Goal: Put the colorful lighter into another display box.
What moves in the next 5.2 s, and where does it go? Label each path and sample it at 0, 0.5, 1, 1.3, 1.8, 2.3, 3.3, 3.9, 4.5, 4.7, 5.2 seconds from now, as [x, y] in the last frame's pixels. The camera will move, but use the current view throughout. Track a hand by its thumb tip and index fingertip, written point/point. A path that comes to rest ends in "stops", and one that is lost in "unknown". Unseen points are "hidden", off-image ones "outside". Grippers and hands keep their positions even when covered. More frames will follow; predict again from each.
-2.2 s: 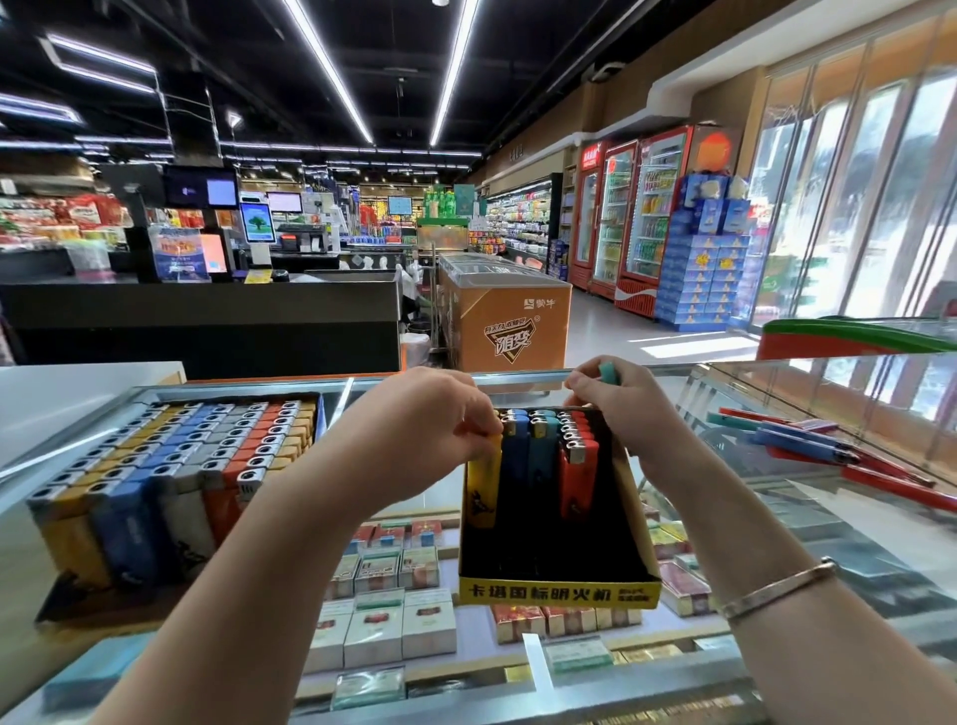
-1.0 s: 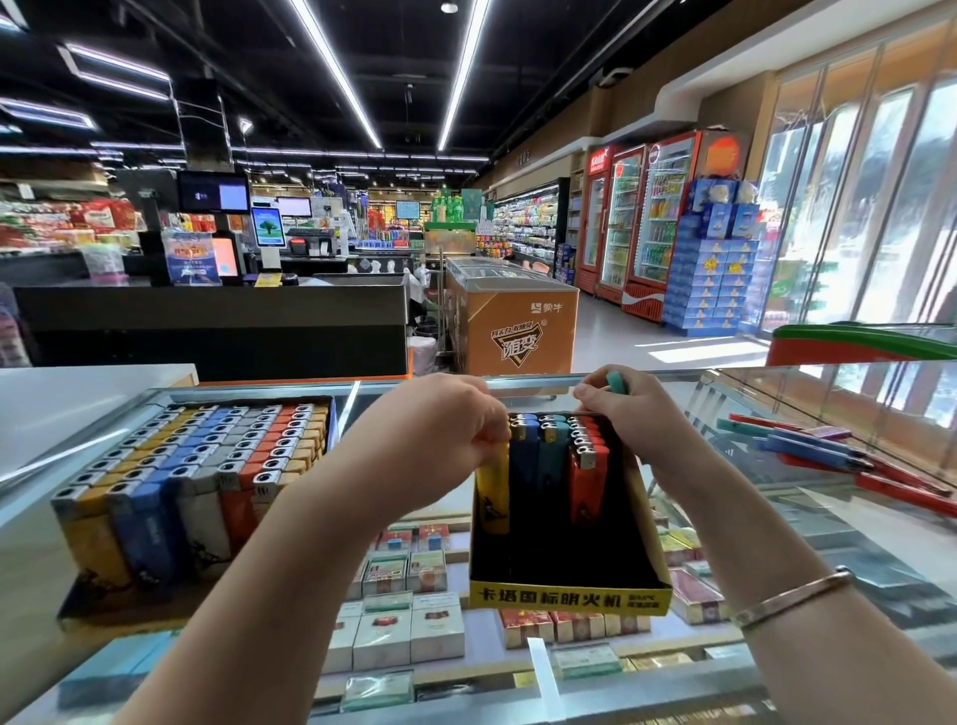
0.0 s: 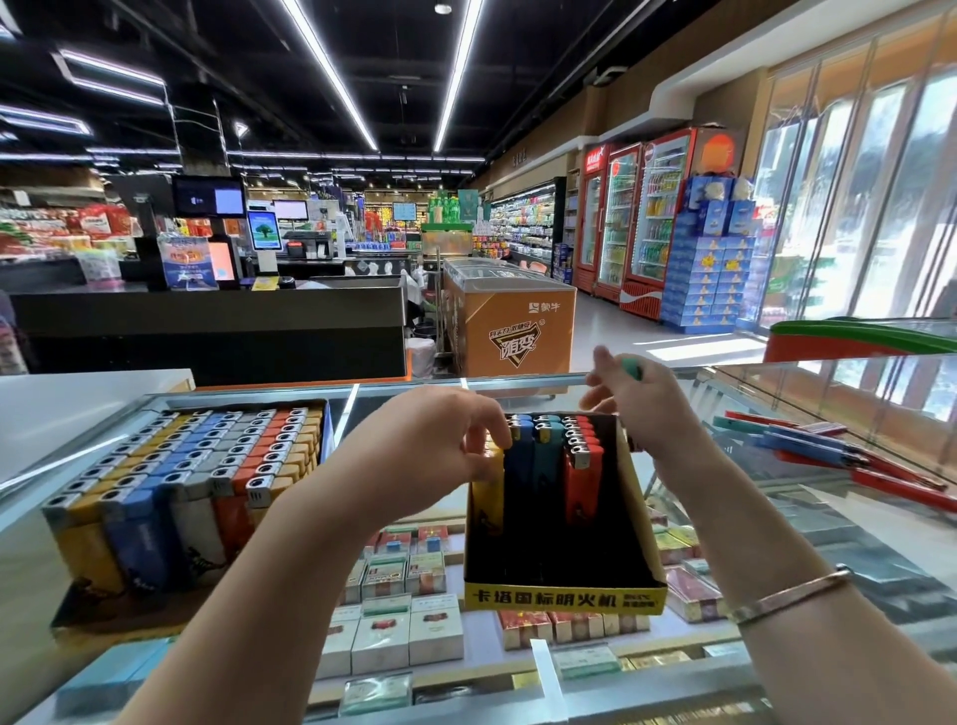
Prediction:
yellow and black display box: [561, 522] [561, 521] [560, 522] [559, 521] [558, 521] [580, 513] [610, 512] [608, 513] [599, 515] [595, 517] [575, 524]
teal lighter: [630, 374] [582, 394] [549, 398] [565, 457] [575, 468] [593, 478] stops
blue lighter: [808, 451] [808, 451] [808, 451] [808, 451] [808, 451] [808, 451] [808, 451] hidden hidden hidden [642, 390]
red lighter: hidden hidden hidden hidden hidden hidden hidden hidden [721, 453] [675, 441] [647, 417]
left hand: [509, 468]/[523, 452] [597, 449]/[602, 402] [519, 390]/[524, 363] [550, 436]/[564, 410] [551, 440]/[561, 421] [541, 505]/[532, 390] [577, 501]/[524, 395] [576, 504]/[526, 395] [560, 512]/[528, 388] [552, 517]/[532, 392] [527, 526]/[528, 412]
right hand: [595, 347]/[586, 386] [596, 323]/[540, 383] [578, 367]/[569, 411] [569, 375]/[561, 421] [564, 375]/[558, 422] [581, 389]/[579, 421] [839, 476]/[835, 458] [779, 457]/[770, 438] [739, 464]/[708, 449] [677, 475]/[665, 450] [614, 357]/[638, 347]

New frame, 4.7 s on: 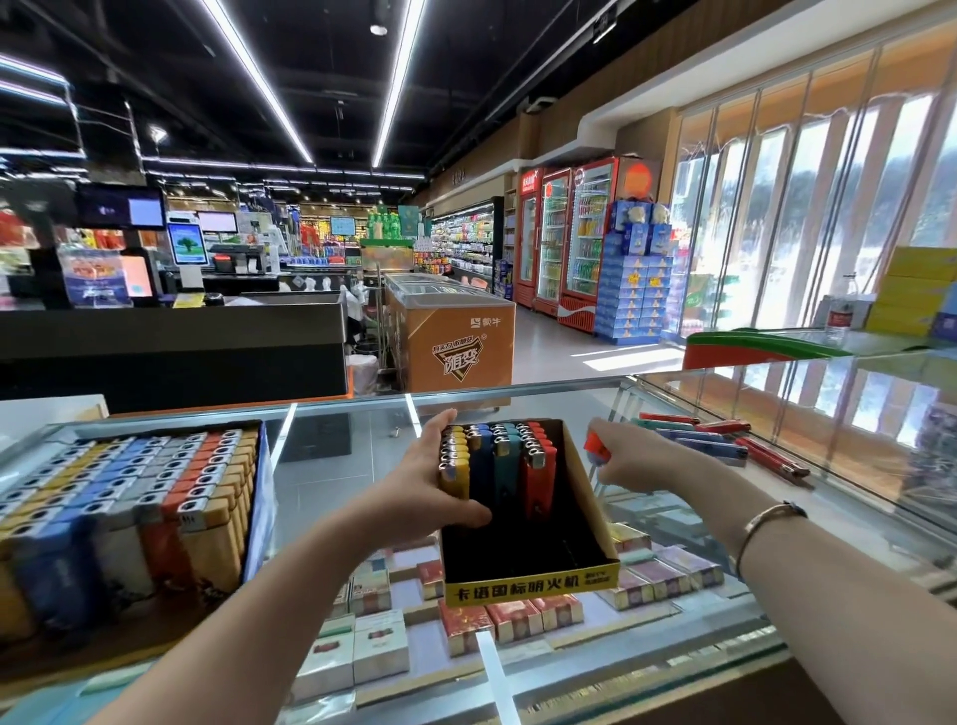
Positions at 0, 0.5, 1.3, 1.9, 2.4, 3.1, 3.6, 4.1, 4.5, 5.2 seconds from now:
yellow and black display box: [525, 517] [506, 525] stops
blue lighter: hidden [560, 400] [468, 371] [461, 450] [461, 475] [462, 486] stops
red lighter: [597, 444] [567, 422] [521, 423] [548, 422] [546, 424] [523, 389] [474, 393] [483, 452] [510, 486] [526, 492]
red lighter: hidden [579, 350] [543, 346] [568, 386] [567, 380] [564, 355] [521, 381] [566, 385] [559, 391] [553, 402]
left hand: [486, 520]/[466, 405] [462, 530]/[463, 423] [450, 399]/[458, 369] [469, 428]/[485, 398] [465, 435]/[469, 436] [504, 427]/[490, 380] [475, 429]/[480, 393] [491, 435]/[492, 429] [528, 487]/[511, 471] [523, 482]/[542, 455]
right hand: [599, 475]/[588, 453] [539, 369]/[558, 360] [510, 321]/[526, 336] [541, 398]/[549, 372] [537, 403]/[540, 372] [530, 340]/[537, 348] [484, 357]/[494, 354] [542, 355]/[540, 361] [531, 364]/[531, 371] [518, 376]/[518, 385]

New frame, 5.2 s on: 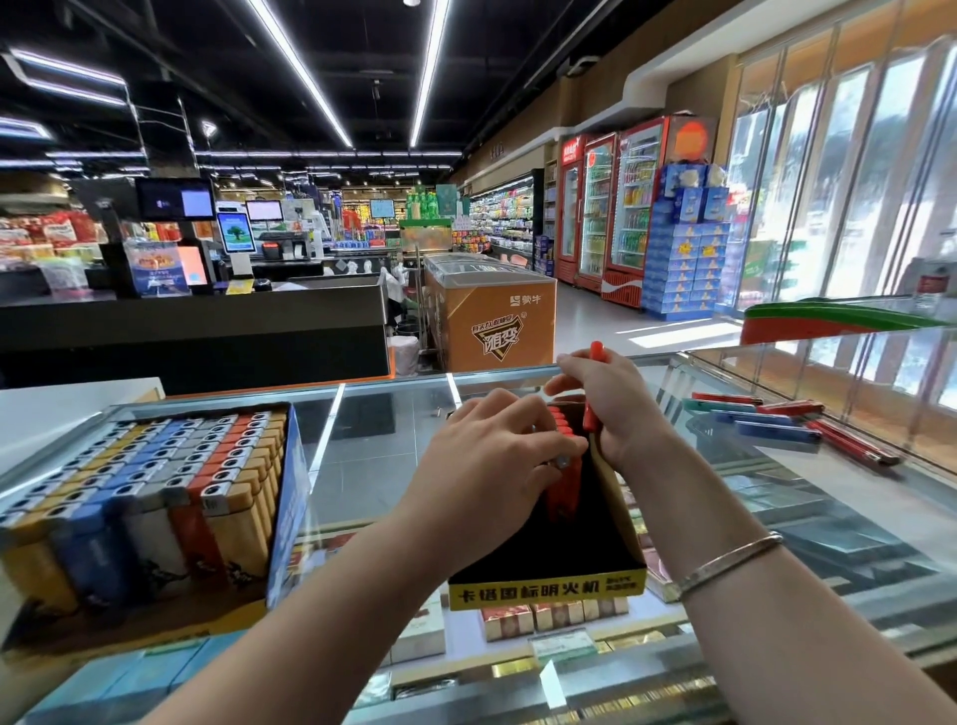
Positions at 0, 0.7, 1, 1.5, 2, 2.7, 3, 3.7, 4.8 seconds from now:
yellow and black display box: [544, 516] [541, 515] [541, 511] [544, 511] [544, 510] [541, 512] [542, 512] [570, 498] [574, 499]
red lighter: [594, 383] [571, 360] [533, 376] [520, 437] [566, 495] [569, 505] [576, 486] stops
left hand: [560, 470]/[581, 440] [553, 430]/[549, 369] [544, 427]/[545, 371] [531, 401]/[534, 391] [598, 462]/[591, 443] [590, 476]/[582, 463] [540, 466]/[547, 391] [531, 506]/[487, 381] [538, 492]/[506, 389]
right hand: [556, 353]/[556, 364] [585, 301]/[554, 342] [544, 307]/[509, 363] [572, 337]/[552, 377] [561, 342]/[544, 381] [562, 344]/[546, 380] [552, 349]/[545, 386] [673, 373]/[660, 392] [732, 423]/[725, 417]

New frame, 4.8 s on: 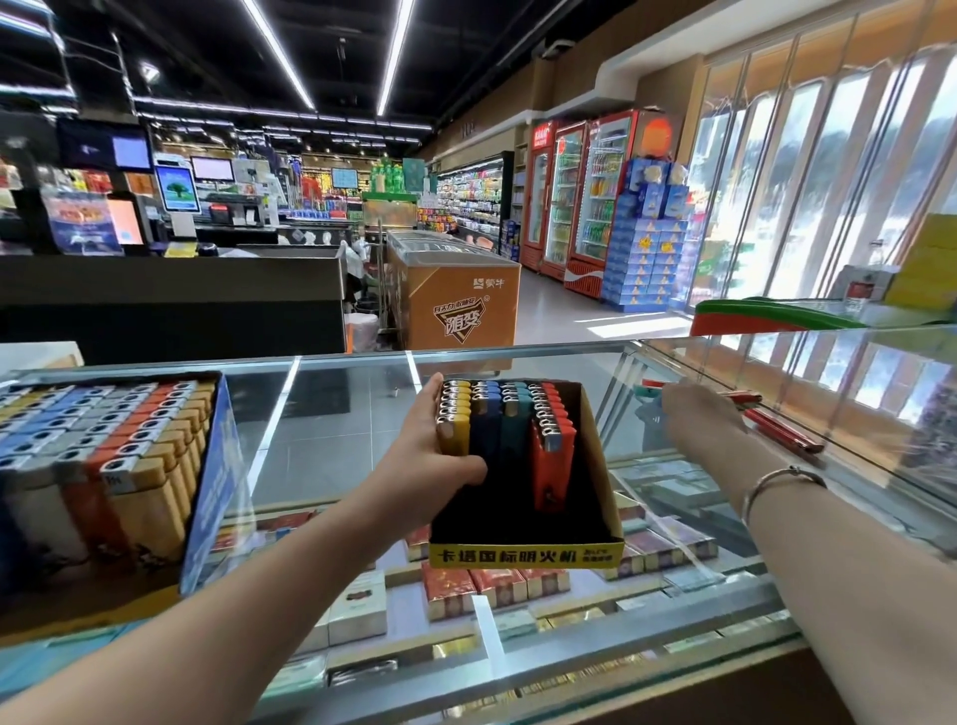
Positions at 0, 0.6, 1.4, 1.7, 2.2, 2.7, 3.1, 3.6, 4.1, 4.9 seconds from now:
yellow and black display box: [522, 480] [524, 482] [513, 481] [497, 485] stops
teal lighter: [648, 392] [642, 394] [578, 361] [547, 345] [469, 354] [429, 339] [467, 392] [483, 440] [486, 432] [478, 443]
blue lighter: hidden hidden hidden [545, 341] [472, 337] [534, 342] [550, 357] [553, 357] [557, 358] [480, 351]
blue lighter: hidden hidden hidden [561, 346] [489, 281] [551, 320] [567, 340] [572, 336] [580, 334] [483, 308]
left hand: [486, 473]/[459, 367] [487, 471]/[460, 372] [465, 478]/[472, 376] [464, 462]/[458, 382] [474, 394]/[470, 335] [429, 346]/[428, 336] [468, 375]/[467, 370] [506, 422]/[492, 396] [482, 428]/[495, 401] [490, 406]/[497, 370]
right hand: [677, 410]/[671, 404] [655, 401]/[648, 401] [643, 398]/[632, 396] [545, 304]/[557, 304] [454, 311]/[476, 318] [523, 287]/[529, 310] [544, 305]/[544, 324] [541, 302]/[539, 322] [543, 303]/[543, 326] [481, 269]/[477, 355]

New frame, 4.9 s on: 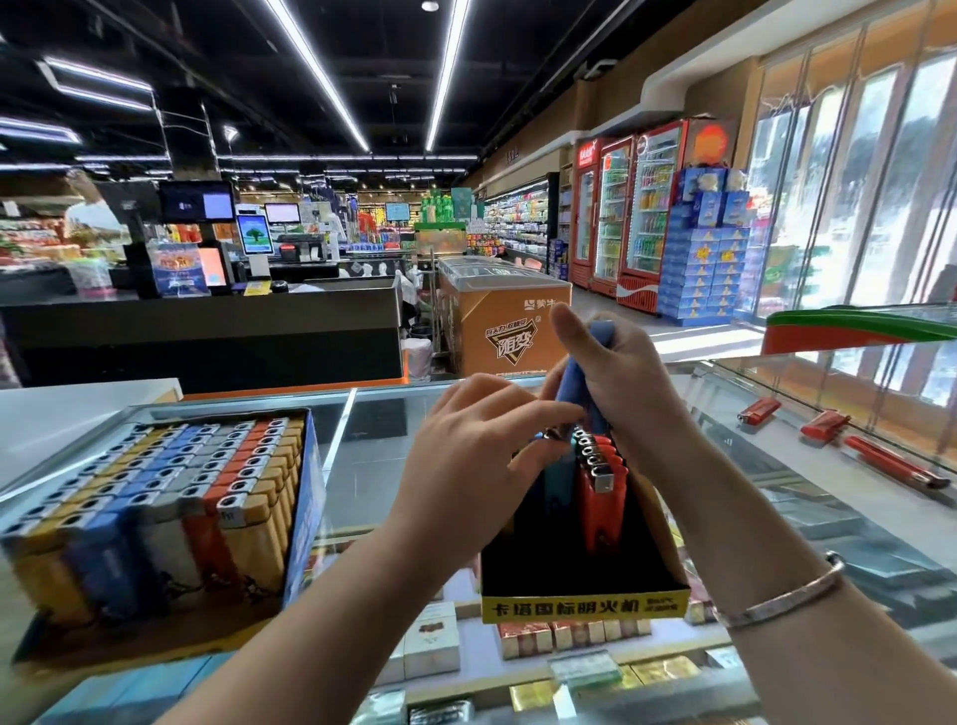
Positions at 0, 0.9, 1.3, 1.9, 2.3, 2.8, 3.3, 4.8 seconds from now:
blue lighter: [570, 393] [523, 432] [530, 474] [535, 478] [534, 480] [531, 483] hidden hidden
blue lighter: [600, 366] [626, 374] [627, 373] [627, 374] [585, 373] [522, 377] [527, 468] [541, 480]
left hand: [570, 442]/[576, 404] [526, 374]/[519, 378] [550, 431]/[538, 422] [545, 442]/[537, 435] [579, 438]/[571, 368] [504, 346]/[508, 348] [551, 427]/[546, 405] [538, 539]/[510, 382]
right hand: [557, 304]/[551, 388] [590, 306]/[589, 355] [593, 303]/[590, 343] [600, 295]/[590, 345] [594, 299]/[563, 360] [609, 301]/[565, 364] [579, 338]/[563, 398] [638, 330]/[619, 359]

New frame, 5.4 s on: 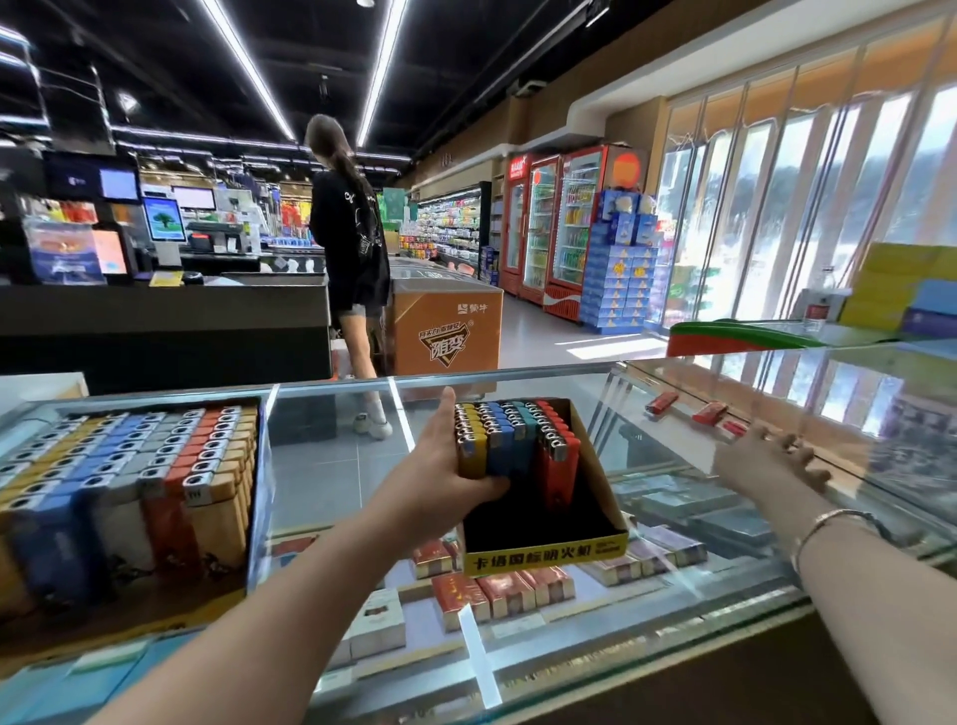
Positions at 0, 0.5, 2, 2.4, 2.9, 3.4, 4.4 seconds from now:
yellow and black display box: [537, 492] [531, 488] [514, 480] [504, 483] [482, 493] [481, 493] [479, 503]
bunch of red lighters: [728, 426] [713, 398] [635, 379] [628, 376] [545, 350] [525, 383] [543, 392]
red lighter: hidden hidden hidden hidden [525, 349] [502, 348] [510, 491]
left hand: [511, 490]/[463, 381] [501, 487]/[459, 375] [484, 478]/[460, 383] [470, 493]/[461, 394] [467, 443]/[454, 375] [485, 387]/[483, 366] [528, 460]/[536, 447]
right hand: [724, 455]/[759, 430] [706, 444]/[719, 409] [641, 401]/[649, 401] [627, 408]/[633, 400] [503, 335]/[508, 333] [462, 352]/[463, 372] [493, 387]/[502, 394]

